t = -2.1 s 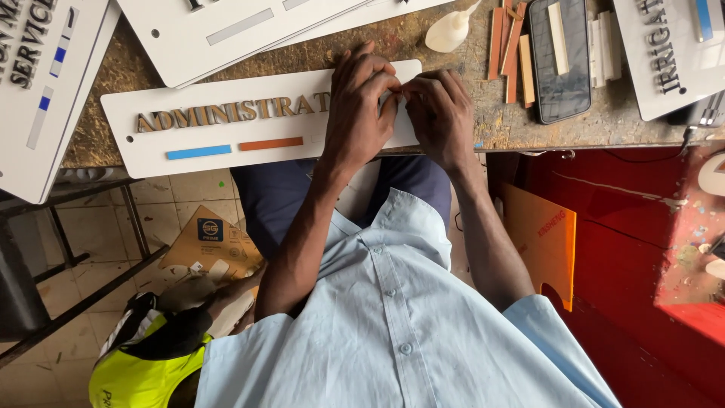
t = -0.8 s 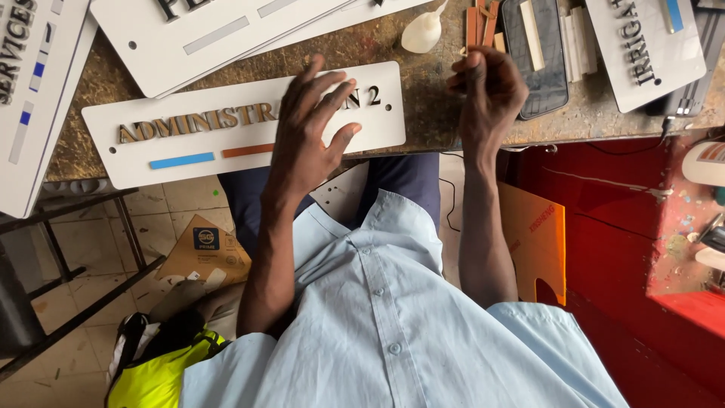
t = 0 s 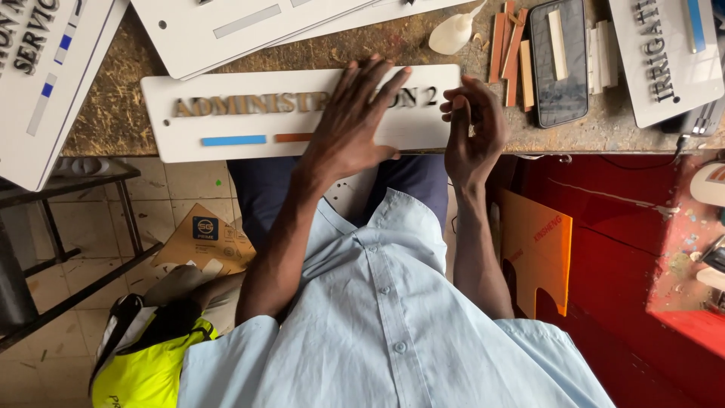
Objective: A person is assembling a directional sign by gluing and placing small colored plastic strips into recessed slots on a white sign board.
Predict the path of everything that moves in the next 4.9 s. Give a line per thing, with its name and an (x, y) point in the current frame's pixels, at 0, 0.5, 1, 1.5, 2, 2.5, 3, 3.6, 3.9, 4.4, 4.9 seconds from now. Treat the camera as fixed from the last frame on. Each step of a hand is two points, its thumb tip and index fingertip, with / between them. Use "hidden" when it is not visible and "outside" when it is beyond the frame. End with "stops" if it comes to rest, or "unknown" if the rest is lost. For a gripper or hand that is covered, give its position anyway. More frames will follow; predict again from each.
white ADMINISTRATION 2 sign board: (304, 113) (328, 109) (327, 109) (327, 106) (326, 107) (328, 96) (328, 95) (326, 103) stops
left hand: (399, 155)/(404, 70) (393, 104)/(387, 63) (400, 95)/(396, 86) (396, 95)/(397, 84) (396, 94)/(397, 86) (396, 90)/(399, 77) (388, 89)/(397, 81) (402, 97)/(399, 82) (402, 97)/(398, 83) (401, 97)/(396, 83) (397, 107)/(394, 86)
right hand: (461, 99)/(461, 82) (425, 96)/(422, 96) (413, 86)/(409, 90) (411, 90)/(409, 92) (411, 92)/(407, 94) (416, 92)/(410, 92) (421, 86)/(412, 82) (410, 88)/(406, 91) (408, 87)/(409, 90) (409, 88)/(405, 92) (434, 92)/(431, 91)

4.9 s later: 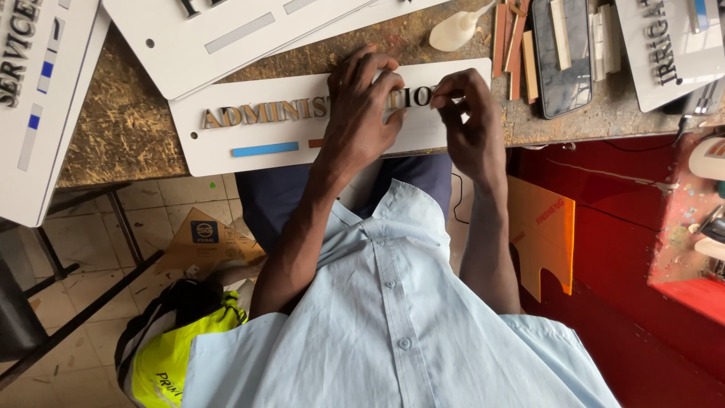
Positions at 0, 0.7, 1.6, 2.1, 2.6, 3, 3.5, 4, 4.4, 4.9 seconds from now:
left hand: (402, 111)/(398, 91) (401, 117)/(398, 88) (389, 112)/(396, 65) (391, 114)/(392, 51) (391, 111)/(386, 31) (391, 110)/(387, 36) (393, 110)/(391, 43) (392, 118)/(398, 62) (393, 118)/(399, 68) (389, 116)/(395, 63)
right hand: (442, 97)/(440, 97) (516, 32)/(505, 18) (407, 85)/(406, 85) (414, 79)/(405, 87) (413, 84)/(412, 88) (409, 81)/(407, 85) (401, 87)/(392, 87) (460, 93)/(449, 96) (537, 32)/(515, 43) (473, 74)/(462, 67)

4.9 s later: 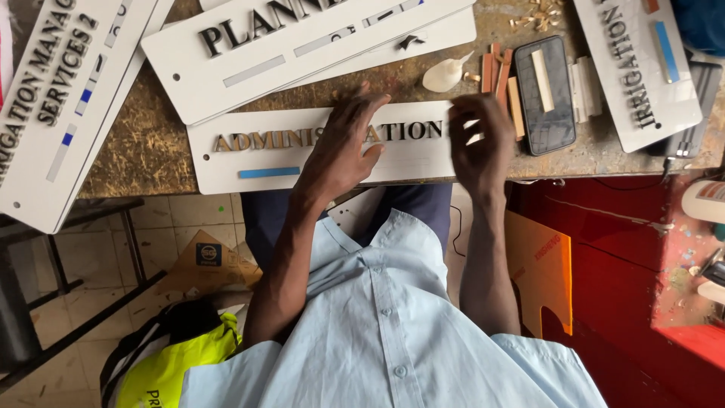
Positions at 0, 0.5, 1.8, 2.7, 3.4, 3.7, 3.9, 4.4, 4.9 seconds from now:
left hand: (383, 148)/(388, 101) (373, 139)/(367, 115) (372, 135)/(366, 120) (372, 135)/(367, 123) (371, 130)/(367, 121) stops
right hand: (459, 113)/(449, 107) (378, 126)/(377, 131) stops

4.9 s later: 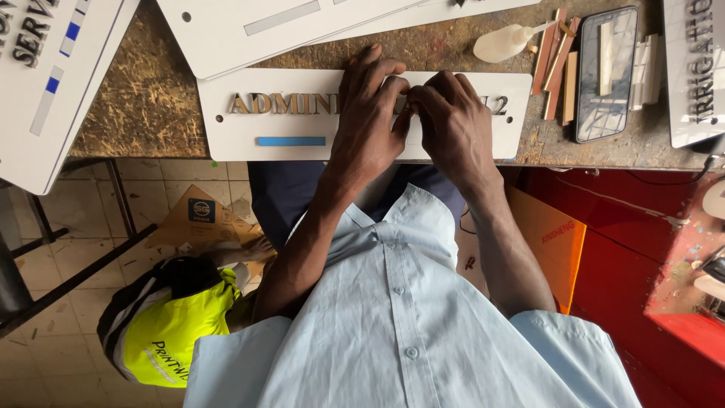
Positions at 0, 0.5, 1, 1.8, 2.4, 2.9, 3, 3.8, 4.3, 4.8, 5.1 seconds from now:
left hand: (411, 102)/(408, 92) (410, 102)/(406, 97) (411, 101)/(406, 98) (411, 105)/(405, 97) (415, 102)/(404, 95) (412, 110)/(406, 90) (409, 112)/(406, 91) (407, 117)/(405, 100) (400, 115)/(404, 94) (376, 105)/(379, 89) (381, 110)/(381, 78)
right hand: (420, 97)/(415, 100) (418, 97)/(413, 100) (420, 97)/(412, 100) (418, 97)/(415, 102) (422, 102)/(413, 105) (416, 101)/(412, 105) (418, 102)/(415, 107) (539, 83)/(541, 80) (572, 60)/(576, 41) (397, 101)/(398, 101) (387, 97)/(390, 100)

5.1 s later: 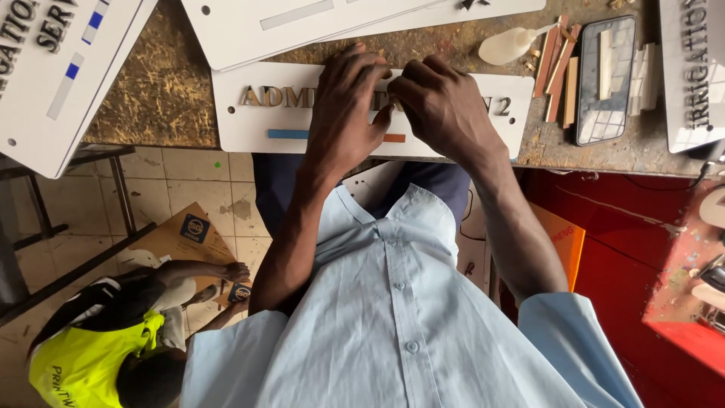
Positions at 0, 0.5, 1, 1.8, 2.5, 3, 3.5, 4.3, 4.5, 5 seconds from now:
left hand: (389, 105)/(390, 73) (390, 100)/(387, 78) (391, 104)/(385, 84) (390, 103)/(383, 80) (388, 112)/(383, 88) stops
right hand: (395, 92)/(397, 95) (394, 90)/(394, 93) (399, 94)/(400, 99) (393, 93)/(396, 99) (409, 94)/(406, 100) (425, 87)/(418, 91) (557, 85)/(552, 88) (542, 55)/(550, 66) (544, 60)/(549, 59) (568, 72)/(560, 49)

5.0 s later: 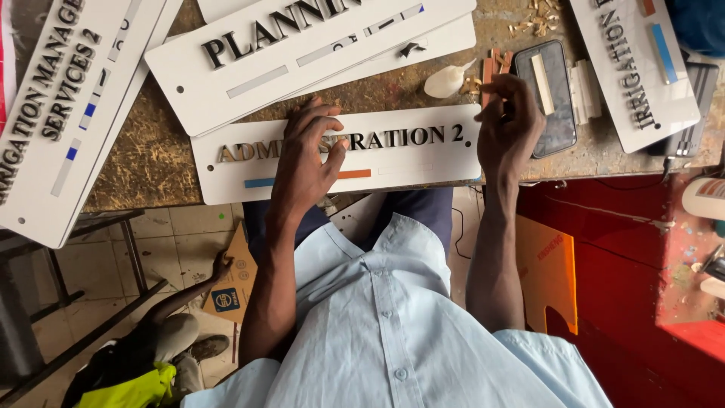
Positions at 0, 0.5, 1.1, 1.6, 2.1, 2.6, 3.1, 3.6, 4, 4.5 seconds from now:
white ADMINISTRATION 2 sign board: (338, 152) (333, 154) (331, 152) (332, 152) (332, 152) (334, 152) (334, 153) (332, 153) (322, 154) (332, 151)
left hand: (341, 140)/(341, 134) (315, 145)/(317, 132) (338, 149)/(321, 118) (335, 144)/(321, 125) (333, 144)/(322, 128) (336, 146)/(322, 128) (339, 147)/(322, 132) (336, 150)/(321, 128) stops
right hand: (503, 99)/(490, 82) (353, 143)/(354, 144) (331, 136)/(331, 139) (334, 130)/(331, 138) (335, 128)/(330, 137) (345, 129)/(337, 135) (339, 138)/(347, 136) (341, 139)/(341, 143) (441, 118)/(438, 120) (498, 89)/(489, 78)

